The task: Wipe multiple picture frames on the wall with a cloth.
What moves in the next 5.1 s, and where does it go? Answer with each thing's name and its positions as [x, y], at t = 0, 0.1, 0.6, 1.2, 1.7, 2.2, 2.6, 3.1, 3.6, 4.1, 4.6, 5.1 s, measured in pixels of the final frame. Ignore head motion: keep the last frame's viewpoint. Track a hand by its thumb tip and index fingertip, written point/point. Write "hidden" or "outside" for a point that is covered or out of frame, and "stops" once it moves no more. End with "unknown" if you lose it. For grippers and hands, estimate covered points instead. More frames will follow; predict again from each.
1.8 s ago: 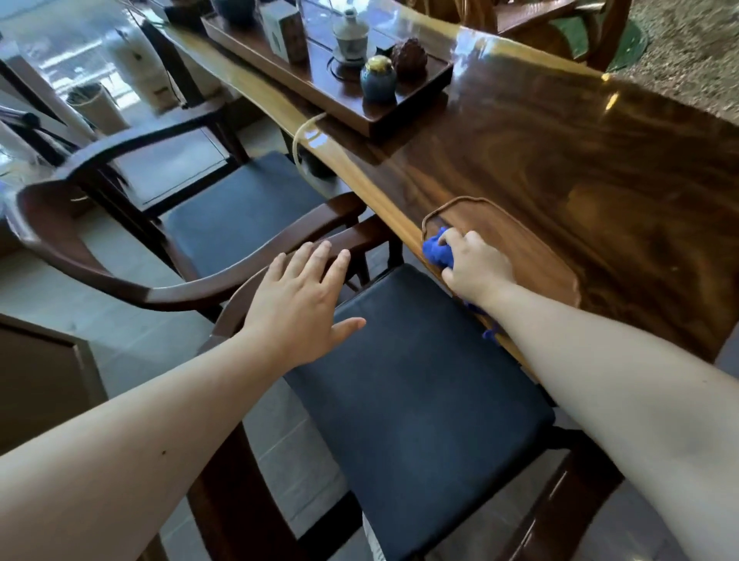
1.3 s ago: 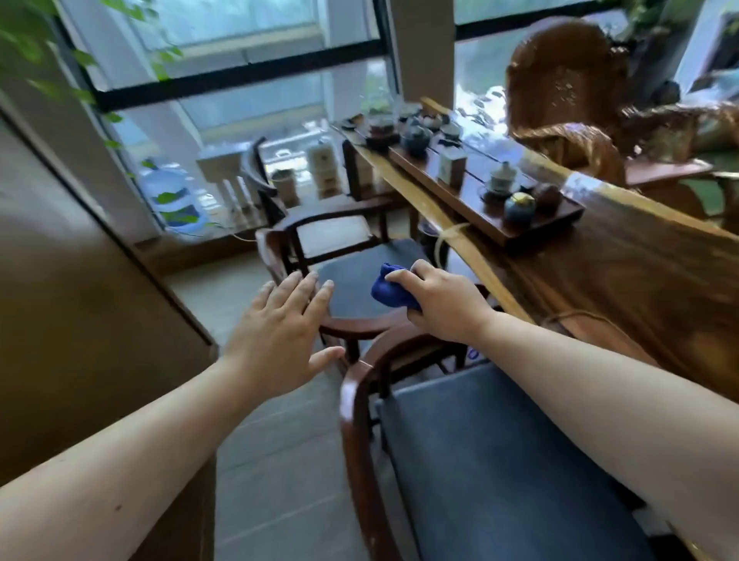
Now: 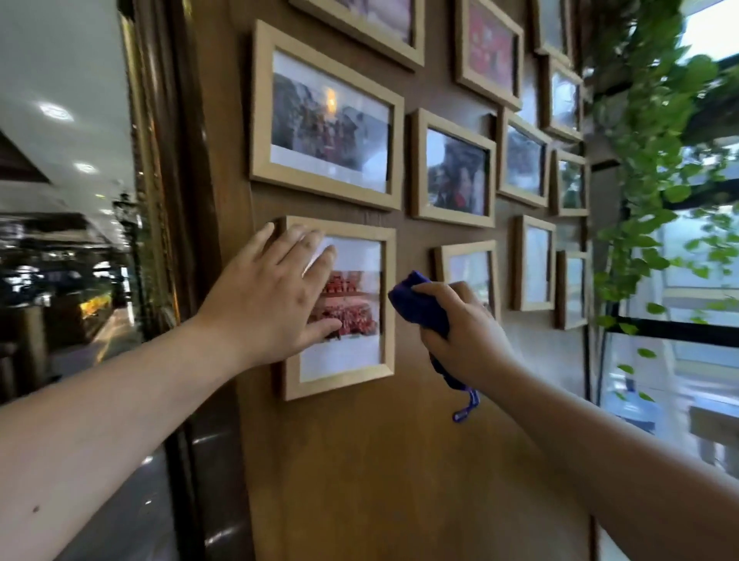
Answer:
blue cloth: [418, 304] [395, 287] [316, 256] [336, 285] [333, 323] [329, 360] [379, 319] [336, 124] [368, 108] [299, 123] [299, 151] [380, 172]
left hand: [338, 323]/[319, 250] [323, 313]/[306, 236] [305, 310]/[297, 215] [302, 311]/[295, 216] [303, 311]/[296, 216] [302, 311]/[296, 216] [306, 291]/[302, 213] [316, 171]/[261, 76] [312, 175]/[260, 81] stops
right hand: [422, 326]/[416, 285] [400, 308]/[395, 268] [317, 285]/[311, 246] [344, 313]/[334, 280] [345, 347]/[329, 320] [347, 382]/[321, 359] [394, 340]/[372, 316] [340, 147]/[333, 104] [371, 129]/[368, 94] [310, 152]/[293, 109] [309, 179]/[288, 143] [395, 192]/[376, 169]

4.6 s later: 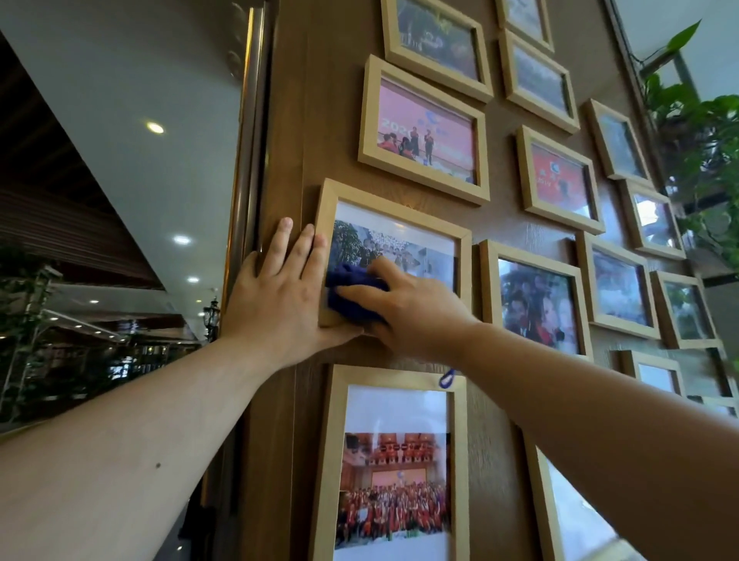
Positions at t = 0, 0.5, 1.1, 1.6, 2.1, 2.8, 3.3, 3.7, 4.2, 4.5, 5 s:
blue cloth: [354, 293] [446, 309] [481, 296] [547, 286] [509, 278] [515, 310] [566, 323] [520, 331] [593, 344] [606, 393] [573, 430]
left hand: [368, 322]/[317, 231] [368, 323]/[318, 230] [417, 348]/[389, 257] [509, 348]/[484, 265] [533, 350]/[497, 271] [527, 352]/[498, 271] [522, 353]/[498, 271] [527, 351]/[499, 270] [524, 351]/[505, 273] [573, 429]/[560, 355] [558, 460]/[556, 385]
right hand: [364, 323]/[344, 284] [465, 333]/[441, 306] [486, 321]/[474, 279] [558, 302]/[546, 265] [513, 294]/[508, 260] [520, 331]/[514, 293] [569, 335]/[564, 301] [535, 353]/[515, 321] [604, 361]/[585, 330] [609, 412]/[598, 376] [575, 456]/[567, 412]

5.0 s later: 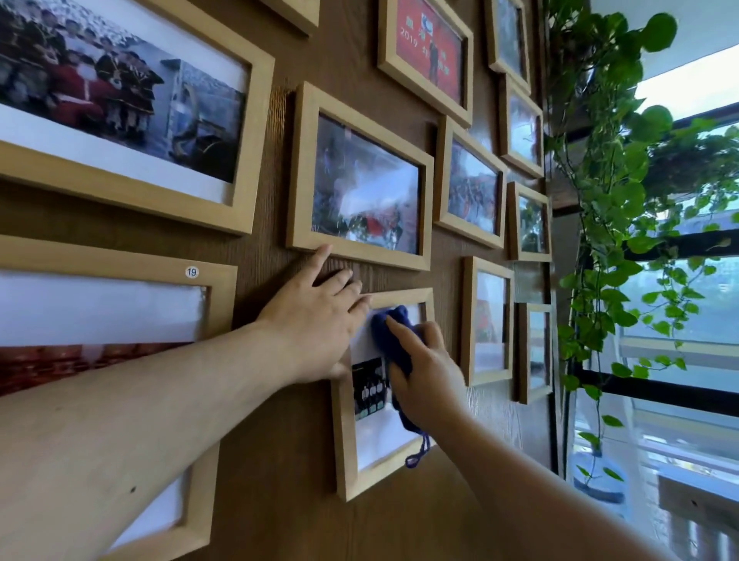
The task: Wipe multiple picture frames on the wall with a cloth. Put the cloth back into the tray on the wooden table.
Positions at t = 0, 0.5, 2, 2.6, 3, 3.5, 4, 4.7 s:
blue cloth: [391, 333] [412, 353] [409, 442] [460, 409] [555, 499] outside hidden hidden
left hand: [362, 366]/[377, 284] [360, 368]/[374, 285] [359, 372]/[372, 289] [438, 431]/[429, 356] [516, 540]/[504, 448] outside unknown
right hand: [389, 360]/[388, 315] [406, 375]/[410, 332] [422, 465]/[398, 434] [471, 427]/[449, 378] [580, 528]/[551, 466] outside unknown

